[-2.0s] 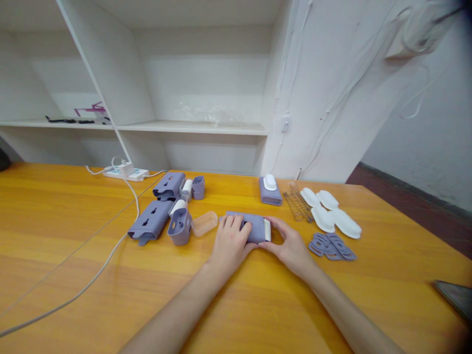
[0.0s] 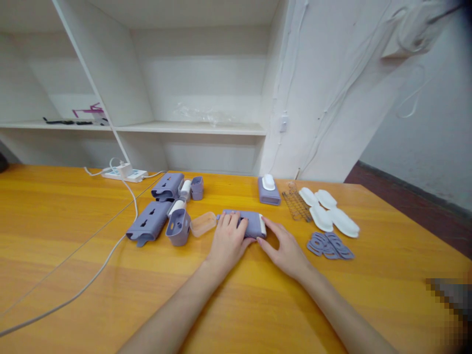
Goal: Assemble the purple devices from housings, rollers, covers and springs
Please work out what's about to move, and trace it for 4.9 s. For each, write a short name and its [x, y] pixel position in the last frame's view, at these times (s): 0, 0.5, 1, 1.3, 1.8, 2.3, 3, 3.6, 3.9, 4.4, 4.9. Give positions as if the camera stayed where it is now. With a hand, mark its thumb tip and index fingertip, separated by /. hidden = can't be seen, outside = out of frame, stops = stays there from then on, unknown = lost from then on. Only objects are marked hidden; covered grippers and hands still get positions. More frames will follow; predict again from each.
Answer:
clear plastic cap: [203, 224] [203, 224] [208, 215] [212, 209] [259, 246] [279, 233] [274, 232] [267, 226] stops
left hand: [253, 238]/[249, 222] [253, 239]/[248, 222] [211, 223]/[212, 210] [217, 214]/[213, 202] [258, 237]/[261, 231] [246, 235]/[243, 217] [246, 236]/[243, 217] [246, 235]/[245, 219] [251, 238]/[245, 227] [248, 239]/[244, 222] [248, 239]/[242, 214]
right hand: [262, 240]/[261, 216] [266, 230]/[262, 235] [272, 227]/[267, 229] [273, 228]/[271, 220] [258, 253]/[260, 223] [273, 237]/[276, 211] [268, 240]/[265, 221] [270, 239]/[267, 213] [269, 239]/[267, 214] [266, 239]/[268, 215] [267, 238]/[269, 218]

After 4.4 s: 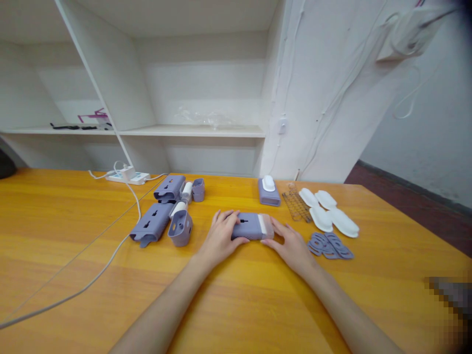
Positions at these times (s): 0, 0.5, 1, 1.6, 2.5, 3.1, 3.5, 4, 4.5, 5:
left hand: [248, 239]/[244, 222] [248, 239]/[242, 215] [242, 242]/[238, 213] [245, 244]/[241, 216] [251, 240]/[244, 219] [247, 234]/[240, 217] [246, 234]/[244, 218] [242, 234]/[243, 217] [242, 236]/[245, 220] [241, 236]/[244, 221]
right hand: [265, 239]/[268, 216] [266, 238]/[268, 219] [265, 243]/[269, 215] [264, 245]/[269, 215] [267, 238]/[269, 214] [269, 232]/[265, 225] [270, 231]/[269, 219] [269, 233]/[270, 216] [320, 221]/[323, 217] [317, 223]/[323, 225]

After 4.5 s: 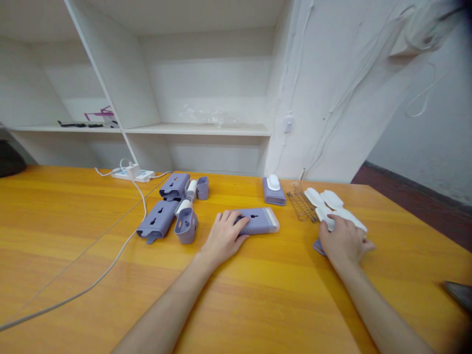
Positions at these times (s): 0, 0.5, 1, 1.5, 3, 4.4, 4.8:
purple housing: [251, 221] [252, 221] [251, 221] [260, 229] [264, 234] stops
white oval cover: [324, 216] [322, 217] [324, 209] [271, 222] [264, 223] stops
left hand: [248, 234]/[251, 219] [247, 234]/[250, 220] [246, 234]/[250, 219] [255, 242]/[256, 222] [261, 246]/[257, 217] stops
right hand: [327, 221]/[330, 217] [324, 223]/[329, 225] [326, 217]/[332, 226] [279, 228]/[282, 224] [273, 233]/[265, 216] [272, 231]/[265, 215] [273, 231]/[271, 213]

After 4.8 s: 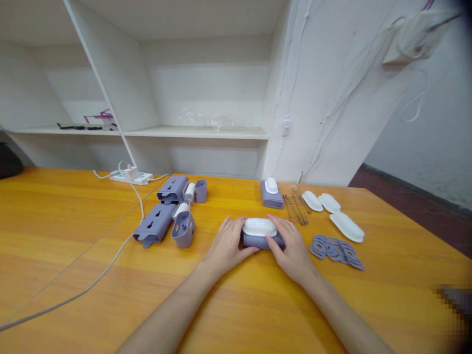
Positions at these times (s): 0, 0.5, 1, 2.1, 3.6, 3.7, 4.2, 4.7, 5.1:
purple housing: [261, 237] [256, 230] [246, 236] [248, 252] [251, 234] [251, 233] [253, 228] [252, 225] [250, 221]
white roller insert: hidden [268, 241] [249, 252] [246, 268] [266, 240] [264, 240] [267, 229] [269, 219] [265, 214]
clear plastic cap: hidden [270, 243] [250, 254] [246, 270] [268, 241] [267, 241] [269, 230] [271, 220] [268, 215]
white oval cover: [260, 227] [250, 217] [244, 220] [248, 236] [247, 223] [247, 223] [249, 219] [251, 216] [247, 214]
left hand: [258, 251]/[250, 222] [246, 238]/[242, 216] [253, 240]/[240, 214] [259, 237]/[254, 219] [255, 235]/[241, 214] [253, 234]/[241, 214] [248, 233]/[243, 215] [244, 232]/[241, 213] [245, 233]/[237, 217]
right hand: [271, 235]/[268, 217] [270, 235]/[268, 223] [256, 264]/[255, 234] [253, 278]/[259, 223] [264, 241]/[262, 226] [262, 243]/[262, 226] [267, 239]/[264, 221] [273, 234]/[270, 218] [282, 232]/[281, 218]

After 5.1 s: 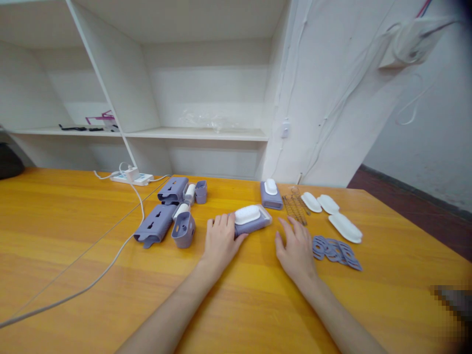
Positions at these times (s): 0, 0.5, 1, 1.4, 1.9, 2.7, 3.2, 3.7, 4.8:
purple housing: [249, 221] [246, 223] [237, 214] stops
clear plastic cap: [268, 215] [252, 206] [243, 199] [243, 198] hidden hidden hidden hidden hidden
white oval cover: [247, 214] [246, 218] [236, 207] stops
metal coil springs: [292, 208] [292, 208] [291, 211] [289, 216] [285, 220] [275, 234] [267, 232] [264, 230] [266, 227]
left hand: [245, 234]/[236, 217] [254, 244]/[240, 218] [240, 228]/[229, 211] [242, 227]/[229, 208] [250, 236]/[246, 215] [252, 241]/[252, 235] [248, 237]/[248, 228] [246, 232]/[244, 227] [247, 233]/[244, 227]
right hand: [281, 233]/[280, 219] [287, 233]/[286, 223] [291, 234]/[285, 225] [294, 231]/[285, 223] [302, 229]/[295, 226] [307, 240]/[310, 243] [287, 230]/[289, 237] [265, 241]/[266, 234] [273, 235]/[275, 229]

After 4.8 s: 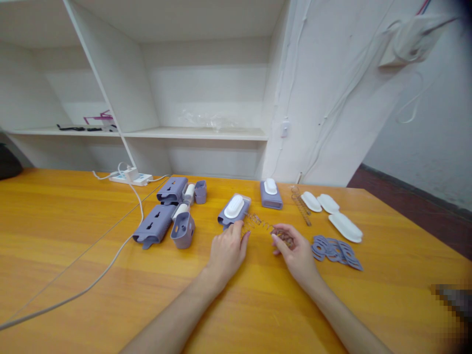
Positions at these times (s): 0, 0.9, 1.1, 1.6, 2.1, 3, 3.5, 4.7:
left hand: [247, 233]/[243, 227] [250, 234]/[247, 230] [250, 234]/[246, 229] [249, 234]/[247, 228] [252, 237]/[247, 228] [254, 239]/[247, 227] [253, 237]/[247, 230] [252, 237]/[249, 240]

